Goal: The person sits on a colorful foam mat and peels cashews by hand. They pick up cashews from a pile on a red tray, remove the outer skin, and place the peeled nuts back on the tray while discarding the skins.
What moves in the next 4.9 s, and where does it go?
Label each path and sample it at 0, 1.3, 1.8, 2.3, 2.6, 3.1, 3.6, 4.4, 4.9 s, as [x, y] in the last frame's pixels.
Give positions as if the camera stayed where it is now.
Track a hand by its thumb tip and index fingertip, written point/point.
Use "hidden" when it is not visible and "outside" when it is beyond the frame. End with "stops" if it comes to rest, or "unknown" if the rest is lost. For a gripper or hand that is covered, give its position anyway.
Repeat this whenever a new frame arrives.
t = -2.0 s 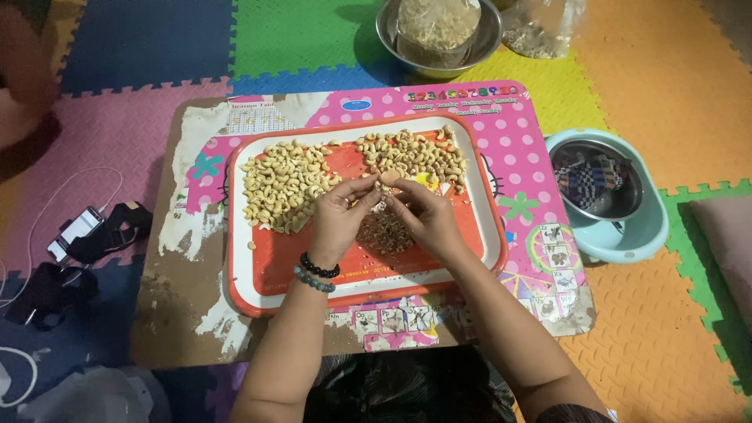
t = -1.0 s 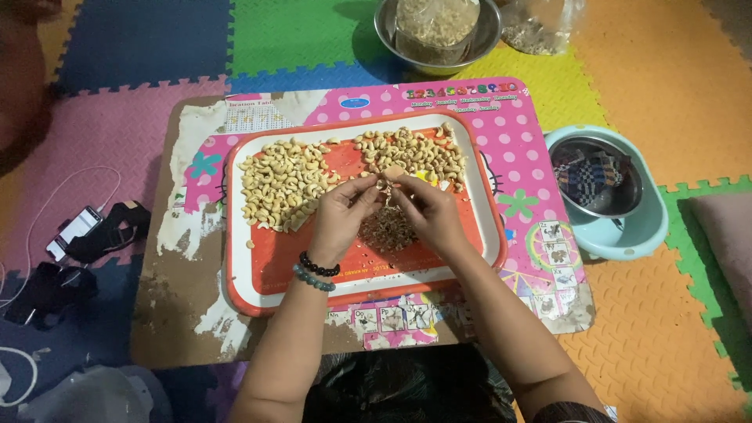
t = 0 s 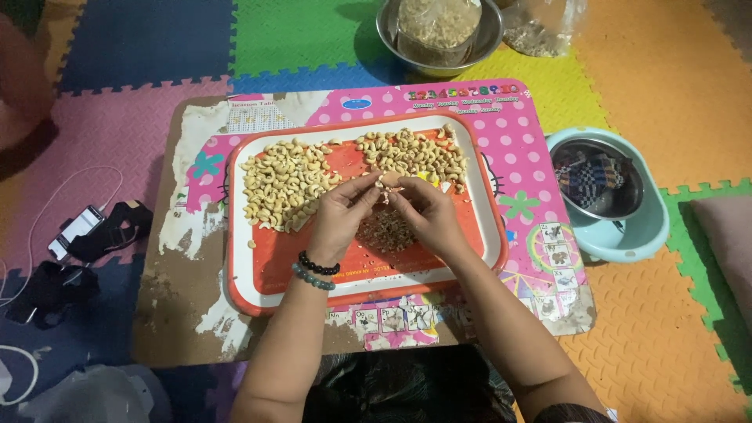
small peeling knife: [388, 190] hidden [388, 188] [389, 187] [389, 186] [391, 191] [391, 190] [389, 182] [392, 176]

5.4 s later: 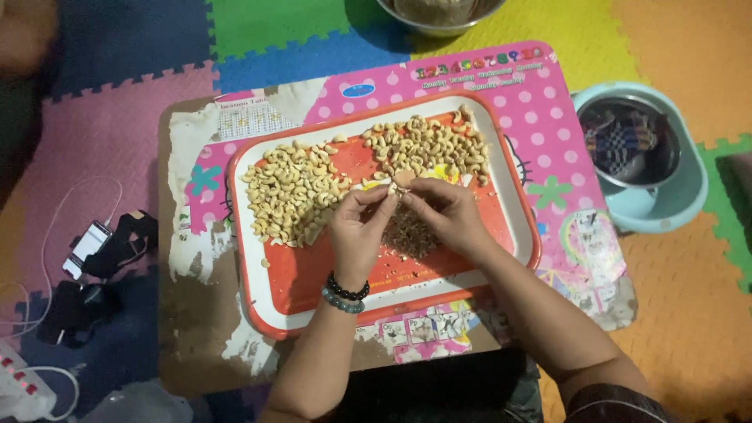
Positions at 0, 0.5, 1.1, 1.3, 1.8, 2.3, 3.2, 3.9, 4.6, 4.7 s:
small peeling knife: [401, 190] [405, 193] [484, 179] [495, 181] [488, 183] [484, 184] [482, 185] [487, 179] [441, 197] [437, 200]
left hand: [395, 198]/[386, 190] [400, 201]/[391, 194] [380, 197]/[375, 198] [344, 199]/[339, 180] [386, 200]/[388, 194] [384, 206]/[384, 199] [392, 190]/[385, 188] [349, 164]/[338, 153] [414, 202]/[414, 194] [410, 212]/[412, 199]
right hand: [402, 199]/[403, 186] [407, 197]/[405, 189] [470, 172]/[467, 153] [480, 183]/[489, 153] [474, 182]/[480, 157] [468, 186]/[475, 163] [468, 184]/[475, 163] [471, 180]/[479, 158] [425, 217]/[436, 188] [421, 219]/[430, 190]

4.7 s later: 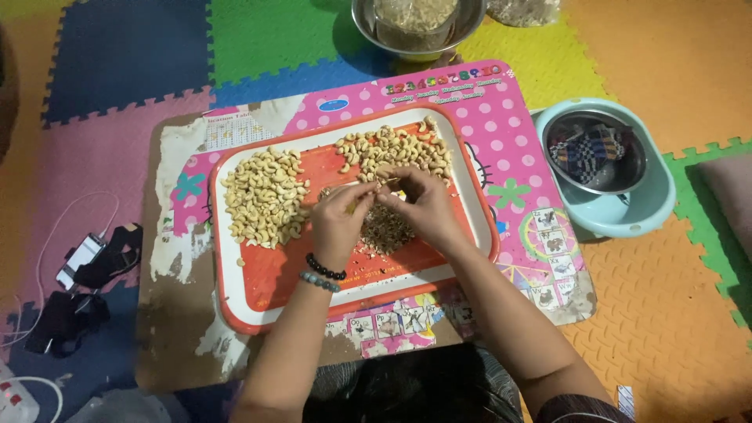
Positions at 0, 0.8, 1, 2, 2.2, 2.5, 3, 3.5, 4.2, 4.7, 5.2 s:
small peeling knife: [391, 182] [385, 189] [389, 181] [370, 194] [369, 193] [367, 191] [366, 190] [368, 187] [368, 192] [373, 185] [367, 194]
cashew nut: [378, 188] [369, 190] [369, 189] [362, 187] [361, 188] [360, 186] [359, 185] [361, 184] [362, 189] [365, 184] [357, 184]
left hand: [373, 198]/[373, 185] [371, 197]/[369, 195] [362, 193]/[366, 189] [357, 187]/[359, 182] [357, 190]/[360, 183] [357, 191]/[358, 184] [354, 186]/[357, 176] [363, 191]/[358, 178] [362, 194]/[363, 189] [361, 193]/[364, 182] [351, 184]/[357, 182]
right hand: [377, 201]/[385, 173] [372, 195]/[381, 171] [380, 194]/[389, 165] [373, 200]/[371, 191] [371, 200]/[370, 197] [369, 199]/[369, 197] [364, 196]/[364, 184] [370, 199]/[372, 180] [375, 199]/[371, 190] [376, 191]/[373, 178] [369, 202]/[369, 188]

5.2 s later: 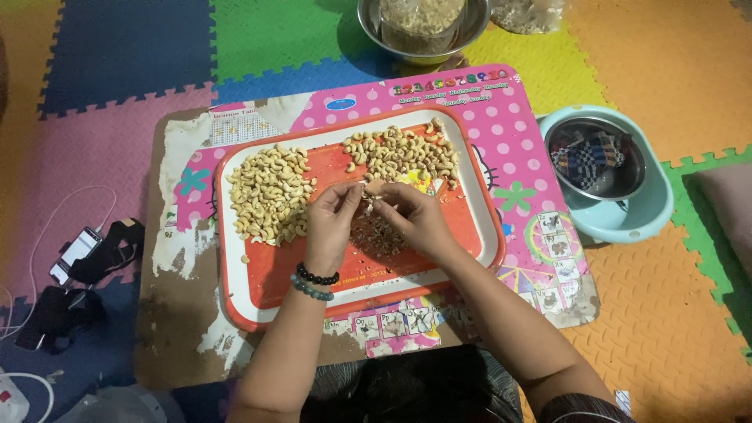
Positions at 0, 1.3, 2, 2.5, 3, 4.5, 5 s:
small peeling knife: [374, 197] [375, 193] [377, 193] [384, 189] [379, 190] [430, 169] [404, 173]
left hand: [359, 187]/[363, 186] [367, 195]/[367, 188] [369, 195]/[374, 194] [361, 190]/[363, 183] [359, 190]/[366, 188] [377, 200]/[376, 188] [366, 184]/[373, 183]
right hand: [376, 206]/[375, 192] [374, 203]/[379, 189] [377, 197]/[379, 196] [380, 197]/[382, 179] [376, 200]/[381, 182] [423, 166]/[422, 157] [378, 192]/[399, 156]

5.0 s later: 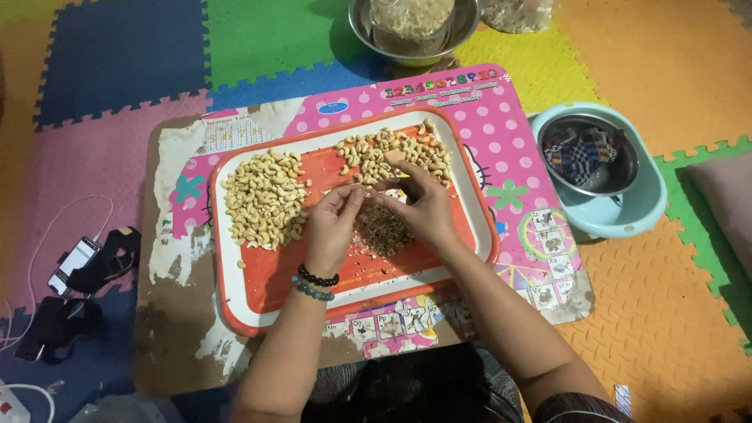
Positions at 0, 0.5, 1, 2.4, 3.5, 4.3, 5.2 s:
small peeling knife: [397, 179] [395, 186] [394, 186] [373, 194] stops
left hand: [360, 190]/[367, 189] [376, 205]/[373, 195] [373, 206]/[372, 196] [368, 201]/[364, 191] [360, 198]/[357, 191] stops
right hand: [372, 198]/[392, 161] [376, 204]/[395, 167] [375, 204]/[388, 163] [381, 201]/[375, 189] stops

